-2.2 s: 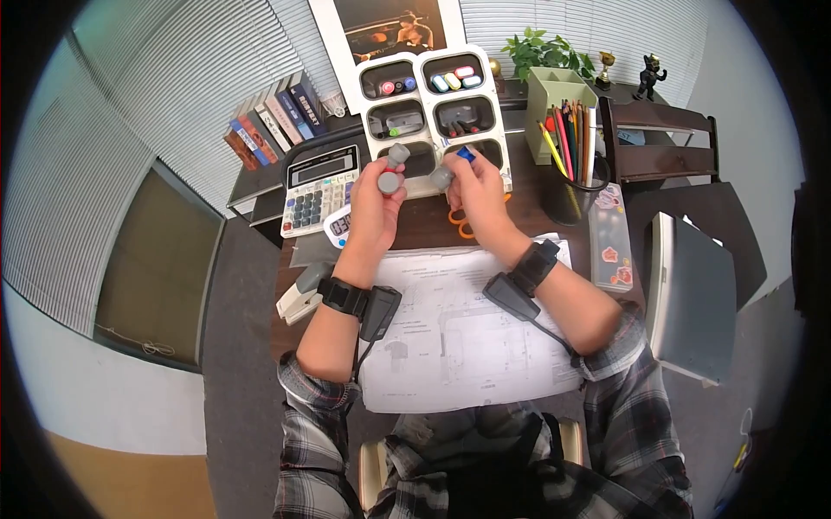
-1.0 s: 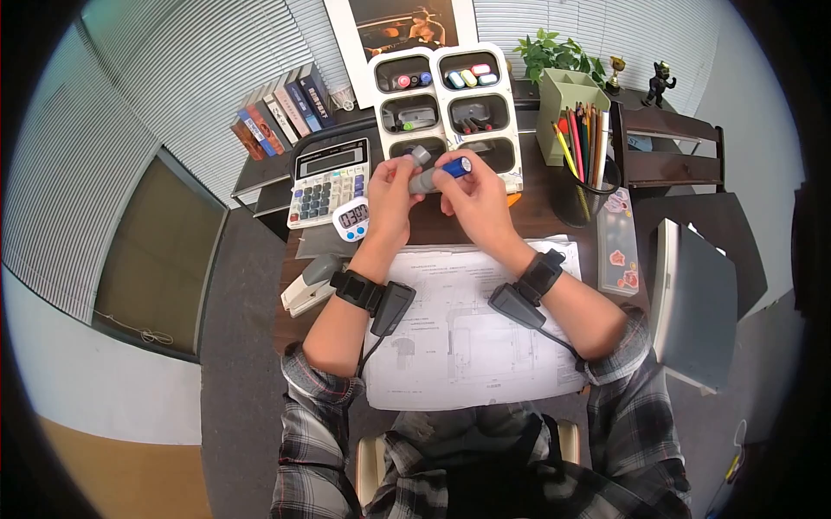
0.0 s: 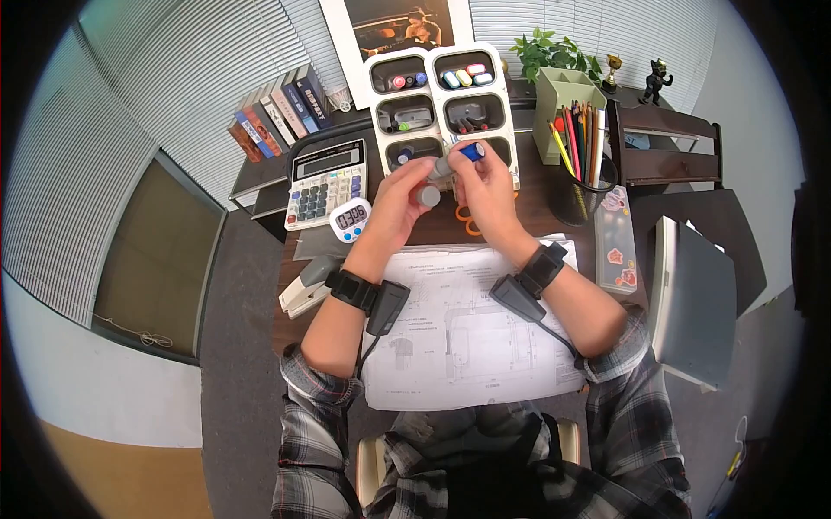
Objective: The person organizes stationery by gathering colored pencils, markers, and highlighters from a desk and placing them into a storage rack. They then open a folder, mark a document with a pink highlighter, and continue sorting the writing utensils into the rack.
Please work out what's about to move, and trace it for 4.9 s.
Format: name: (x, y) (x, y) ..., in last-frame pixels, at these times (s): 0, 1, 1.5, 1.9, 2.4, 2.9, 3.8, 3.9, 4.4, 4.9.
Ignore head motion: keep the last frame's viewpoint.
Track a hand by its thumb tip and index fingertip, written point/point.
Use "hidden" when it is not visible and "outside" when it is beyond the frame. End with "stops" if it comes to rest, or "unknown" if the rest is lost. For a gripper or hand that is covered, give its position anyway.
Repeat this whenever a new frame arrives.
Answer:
blue marker with gray cap: (458, 158) (443, 162) (444, 167) (438, 164) (437, 166) (424, 161) (429, 156) stops
red marker with gray cap: (425, 195) (414, 162) (422, 156) (419, 153) (420, 152) (420, 152) (410, 157) (412, 157) stops
left hand: (423, 161)/(434, 160) (414, 164)/(406, 148) (418, 166)/(415, 149) (415, 165)/(406, 154) (393, 154)/(399, 154) (392, 153)/(397, 150) (409, 162)/(405, 150) (411, 163)/(408, 150) (414, 165)/(413, 149) (418, 163)/(421, 149)
right hand: (453, 155)/(451, 158) (443, 172)/(445, 156) (442, 172)/(447, 162) (444, 172)/(446, 157) (436, 177)/(436, 159) (436, 176)/(434, 156) (432, 167)/(438, 160) (434, 166)/(439, 159) (438, 179)/(440, 179) (437, 189)/(439, 176)

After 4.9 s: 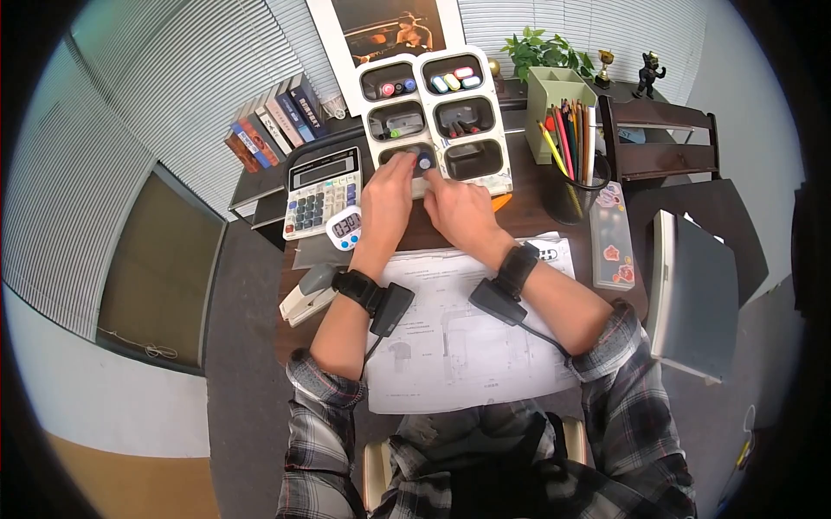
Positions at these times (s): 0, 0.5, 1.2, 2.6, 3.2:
pen with red cap: (388, 90) (388, 90) (388, 90) (373, 92) (370, 95)
left hand: (410, 169)/(412, 155) (409, 169)/(405, 159) (373, 118)/(361, 105) (381, 110)/(372, 90) (403, 143)/(388, 124)
right hand: (430, 194)/(431, 181) (429, 195)/(434, 189) (425, 204)/(430, 205) stops

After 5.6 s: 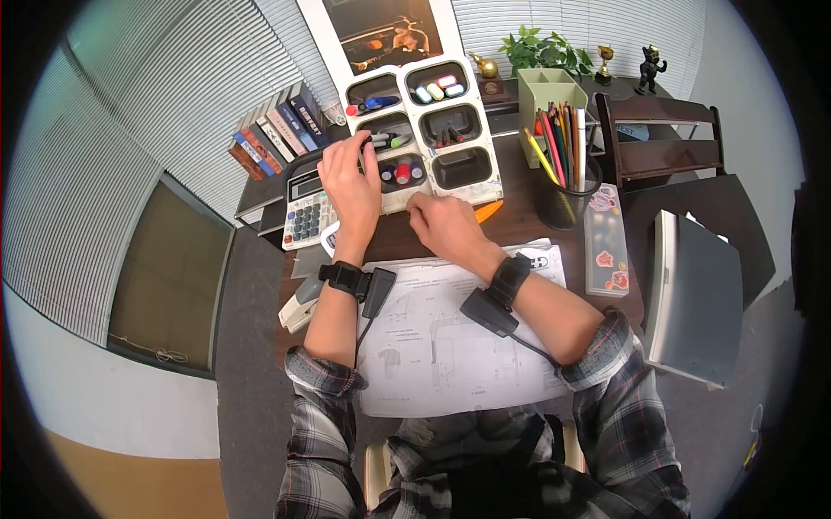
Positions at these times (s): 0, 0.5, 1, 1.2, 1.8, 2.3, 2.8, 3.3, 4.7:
left hand: (369, 145)/(367, 135) (373, 147)/(370, 138) (378, 151)/(376, 140) (378, 148)/(374, 134) (458, 164)/(453, 130) (449, 143)/(445, 130) (450, 141)/(451, 130) (449, 151)/(446, 134) (375, 165)/(364, 145)

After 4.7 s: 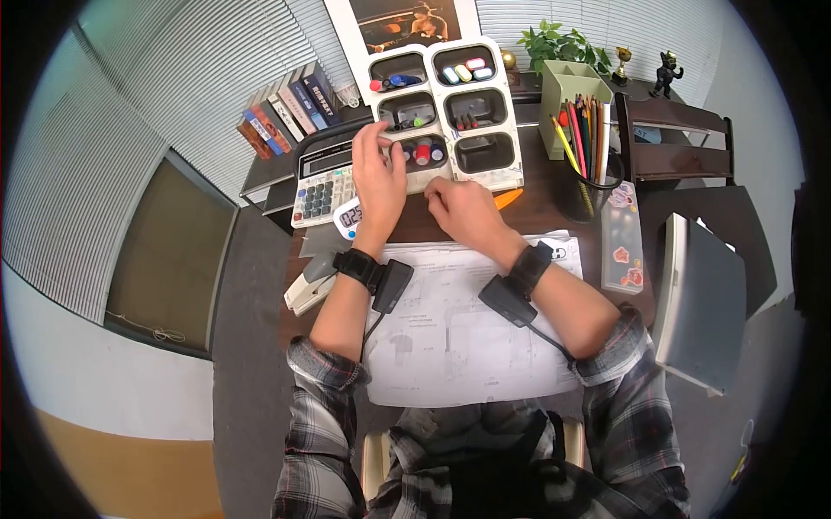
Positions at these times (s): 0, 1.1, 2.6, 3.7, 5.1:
left hand: (397, 143)/(387, 122) (422, 154)/(409, 145) (418, 167)/(418, 156) (432, 161)/(422, 149) (435, 153)/(415, 160)

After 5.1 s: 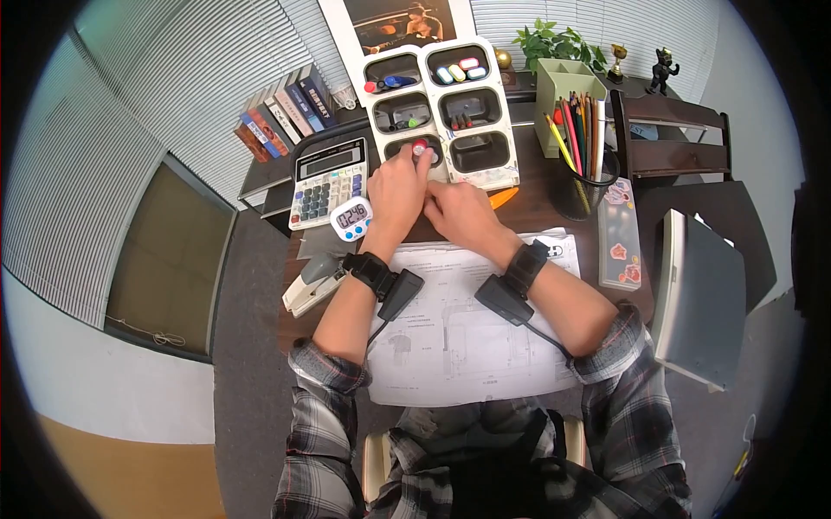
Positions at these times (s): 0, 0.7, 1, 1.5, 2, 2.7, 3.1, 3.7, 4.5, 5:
left hand: (430, 153)/(411, 160) (415, 159)/(403, 147) (411, 163)/(403, 150) (420, 161)/(404, 158) (419, 158)/(404, 155) (420, 165)/(401, 148) (422, 165)/(407, 153) (410, 163)/(404, 156) stops

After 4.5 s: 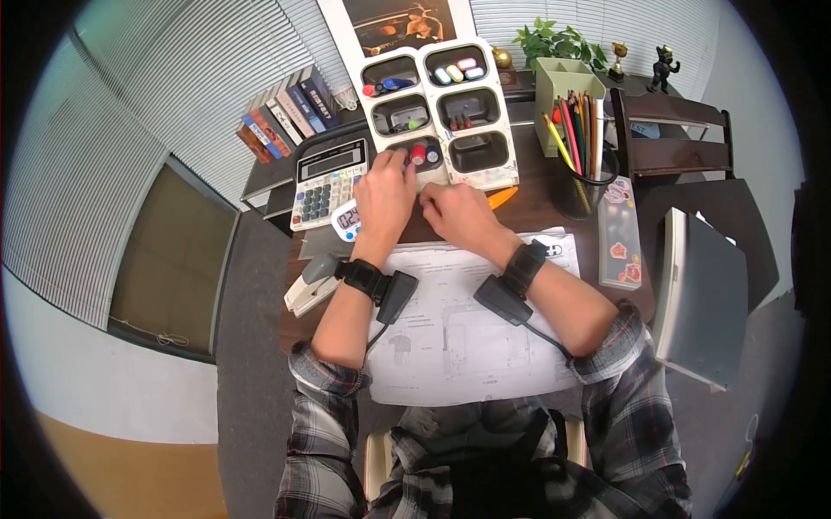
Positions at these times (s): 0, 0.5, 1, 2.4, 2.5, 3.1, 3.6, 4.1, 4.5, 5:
white pen with black cap: (401, 126) (401, 126) (404, 121) (402, 118) (400, 118) (386, 118) (401, 126) (405, 125) (403, 125) hidden
left hand: (410, 165)/(403, 156) (411, 166)/(407, 157) (411, 135)/(394, 112) (391, 131)/(387, 119) (392, 130)/(388, 118) (376, 129)/(369, 117) (395, 136)/(391, 125) (400, 138)/(397, 124) (399, 138)/(395, 121) (407, 144)/(408, 125)

